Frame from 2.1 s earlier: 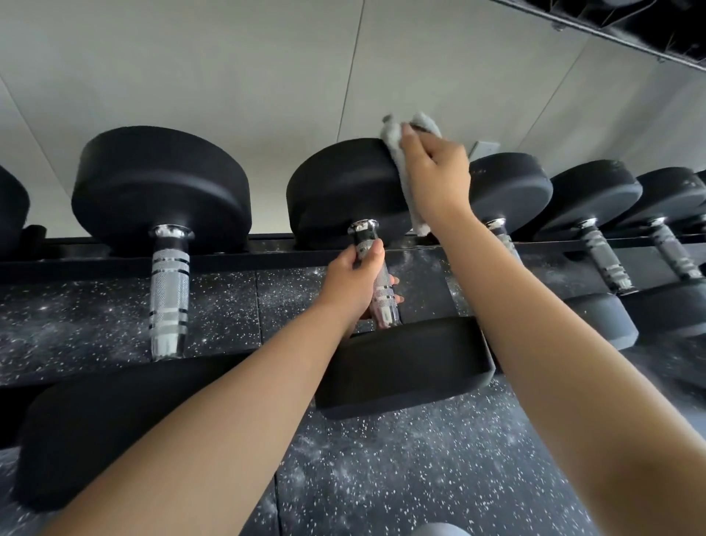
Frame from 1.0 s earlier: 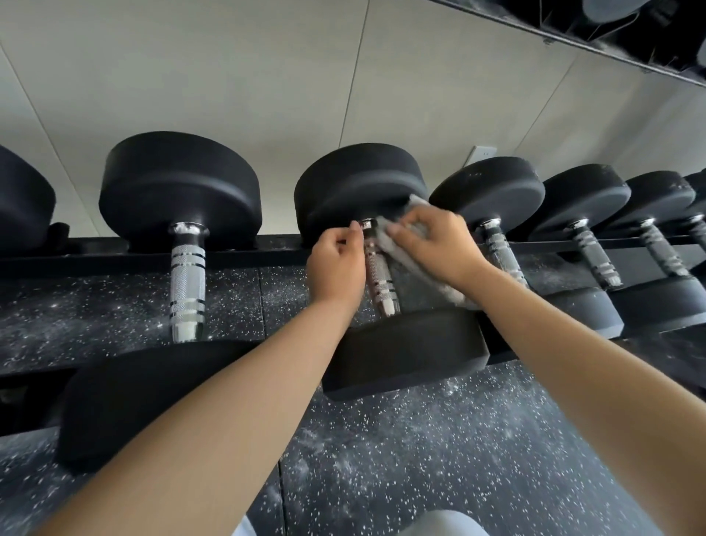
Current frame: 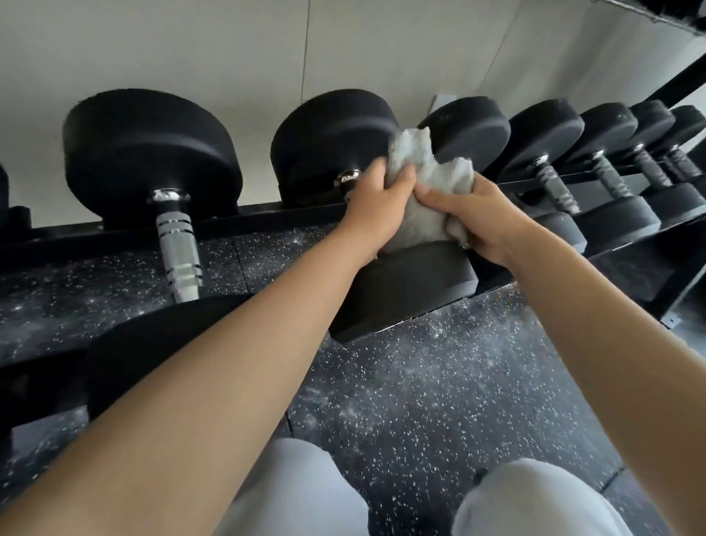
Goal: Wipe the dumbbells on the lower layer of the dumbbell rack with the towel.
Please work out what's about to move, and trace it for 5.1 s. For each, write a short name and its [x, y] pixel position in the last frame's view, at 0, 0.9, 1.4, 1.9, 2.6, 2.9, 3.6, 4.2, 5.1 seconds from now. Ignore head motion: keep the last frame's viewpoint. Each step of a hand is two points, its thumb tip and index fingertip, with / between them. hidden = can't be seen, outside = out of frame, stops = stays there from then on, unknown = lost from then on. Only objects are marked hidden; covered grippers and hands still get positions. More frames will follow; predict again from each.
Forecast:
gray towel: [425, 199] [489, 163] [469, 191] [471, 201] [551, 114] [476, 126] [479, 132] [475, 128] [477, 126]
left hand: [411, 163]/[410, 170] [486, 126]/[464, 159] [461, 157]/[450, 171] [450, 166]/[451, 170] [475, 184]/[448, 178] [483, 192]/[439, 187] [486, 193]/[481, 192] stops
right hand: [406, 193]/[424, 184] [495, 138]/[478, 160] [471, 154]/[457, 171] [472, 173]/[458, 186] [576, 63]/[531, 104] [483, 72]/[465, 71] [461, 94]/[443, 106] [429, 127]/[411, 129] [448, 116]/[424, 118]

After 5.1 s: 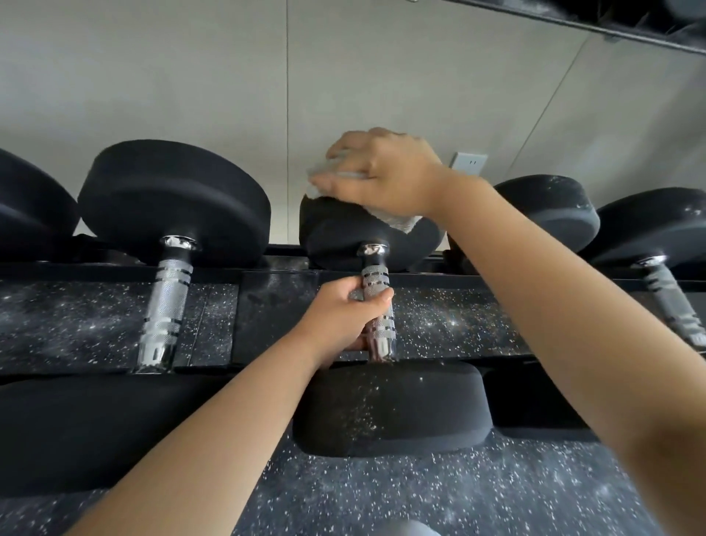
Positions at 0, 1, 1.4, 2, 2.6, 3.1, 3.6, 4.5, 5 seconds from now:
gray towel: [381, 199] [409, 196] [417, 187] [514, 305] [466, 387] [415, 356] [406, 380] [392, 400] [382, 387]
left hand: [392, 292]/[392, 290] [393, 290]/[391, 288] [392, 290]/[391, 289] [395, 299]/[393, 293] [392, 306]/[387, 287] [389, 314]/[393, 302] [374, 307]/[386, 306] [378, 310]/[386, 305] [384, 315]/[381, 308]
right hand: [311, 183]/[311, 180] [360, 142]/[361, 167] [349, 155]/[342, 149] [516, 210]/[475, 235] [450, 321]/[421, 317] [381, 354]/[366, 346] [293, 414]/[299, 404] [349, 425]/[356, 408] [324, 413]/[331, 399]

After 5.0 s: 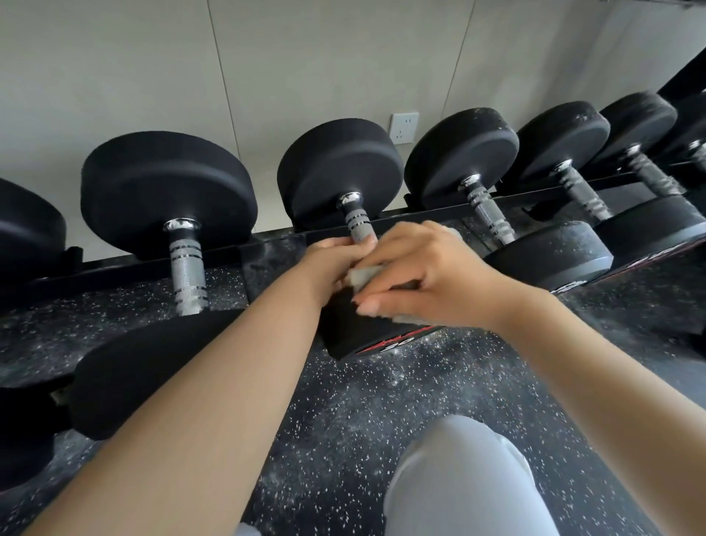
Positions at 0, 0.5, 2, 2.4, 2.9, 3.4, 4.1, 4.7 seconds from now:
gray towel: [392, 276] [460, 255] [547, 184] [533, 181] [488, 143] [499, 159] [481, 148] [483, 138]
left hand: [373, 247]/[368, 242] [367, 206]/[359, 210] [471, 187]/[462, 193] [493, 198]/[477, 199] [517, 216]/[490, 211] [517, 214]/[485, 210] stops
right hand: [355, 303]/[355, 300] [457, 188]/[446, 202] [537, 130]/[526, 151] [537, 135]/[528, 132] [474, 100]/[460, 87] [509, 93]/[478, 107] [450, 107]/[434, 117] [442, 115]/[425, 122]

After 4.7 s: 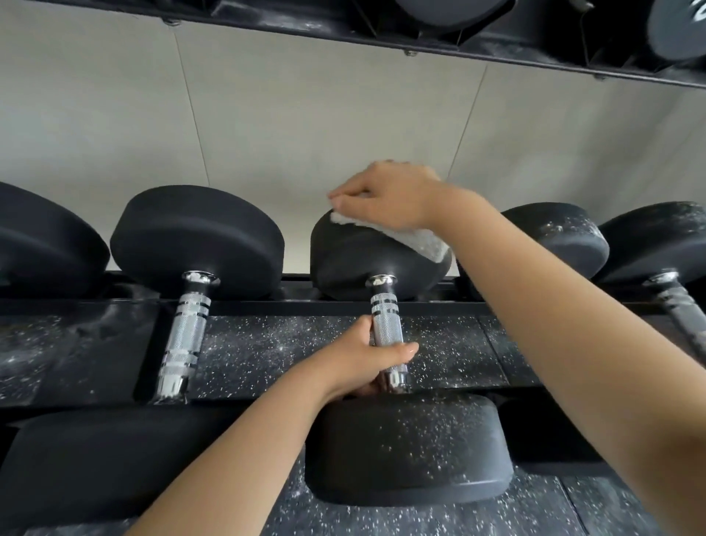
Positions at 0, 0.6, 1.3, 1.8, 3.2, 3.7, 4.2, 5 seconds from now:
gray towel: [397, 232] [441, 247] [443, 455] [487, 451] [428, 407] [478, 437] [430, 446] [511, 335]
left hand: [416, 343]/[394, 325] [412, 344]/[395, 330] [425, 363]/[398, 332] [411, 344]/[394, 330] [405, 365]/[396, 331] [407, 346]/[401, 331] [408, 343]/[399, 337] [399, 304]/[366, 306]
right hand: [332, 196]/[325, 200] [423, 183]/[415, 202] [424, 396]/[380, 382] [439, 386]/[416, 384] [385, 397]/[388, 376] [439, 407]/[436, 384] [331, 444]/[360, 400] [522, 283]/[483, 295]

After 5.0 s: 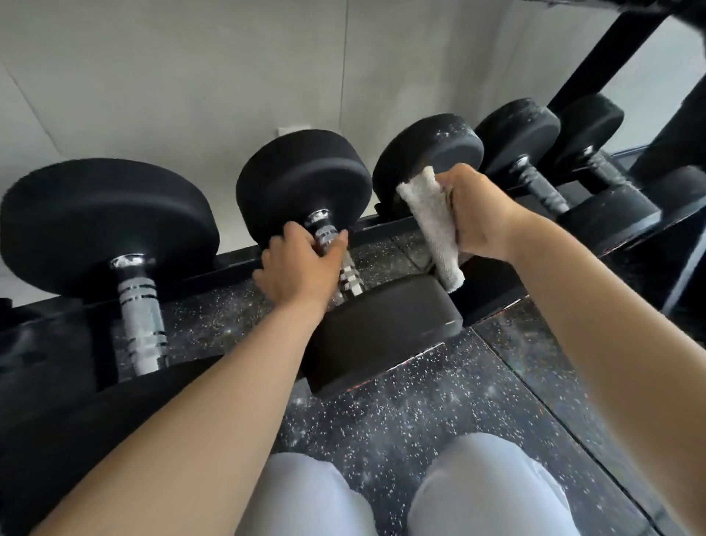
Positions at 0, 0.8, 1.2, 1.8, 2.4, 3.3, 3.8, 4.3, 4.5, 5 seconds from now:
gray towel: [435, 227] [512, 170] [476, 207] [455, 218] [515, 202] [470, 161] [469, 155] [442, 134] [461, 136] [463, 131]
left hand: [341, 231]/[312, 243] [447, 186]/[445, 198] [435, 200]/[436, 207] [428, 187]/[427, 199] [441, 198]/[432, 208] [461, 205]/[392, 215] [459, 205]/[458, 213] [458, 200]/[461, 213] [459, 198]/[460, 212] [463, 202]/[464, 213]
right hand: [433, 181]/[406, 203] [502, 154]/[499, 138] [470, 195]/[463, 188] [440, 184]/[469, 194] [492, 187]/[514, 190] [464, 113]/[444, 124] [468, 111]/[446, 115] [430, 127]/[404, 123] [424, 113]/[404, 115] [417, 114]/[402, 116]

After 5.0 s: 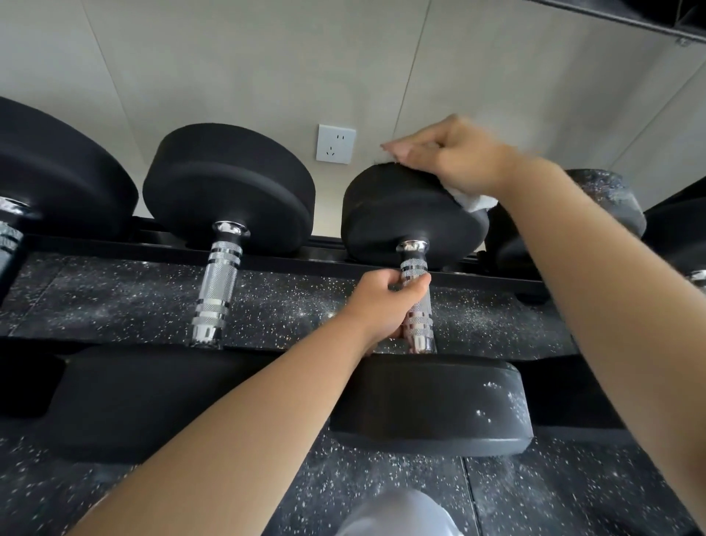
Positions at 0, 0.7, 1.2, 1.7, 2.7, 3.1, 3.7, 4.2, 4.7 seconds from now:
gray towel: [452, 186] [407, 162] [419, 182] [424, 184] [517, 443] [519, 442] [516, 438] [434, 383] [447, 395]
right hand: [390, 146]/[374, 144] [319, 208]/[331, 204] [363, 180]/[354, 184] [402, 187]/[387, 175] [531, 362]/[496, 346] [524, 355]/[486, 347] [526, 354]/[488, 335] [371, 394]/[362, 370] [337, 449]/[338, 437]

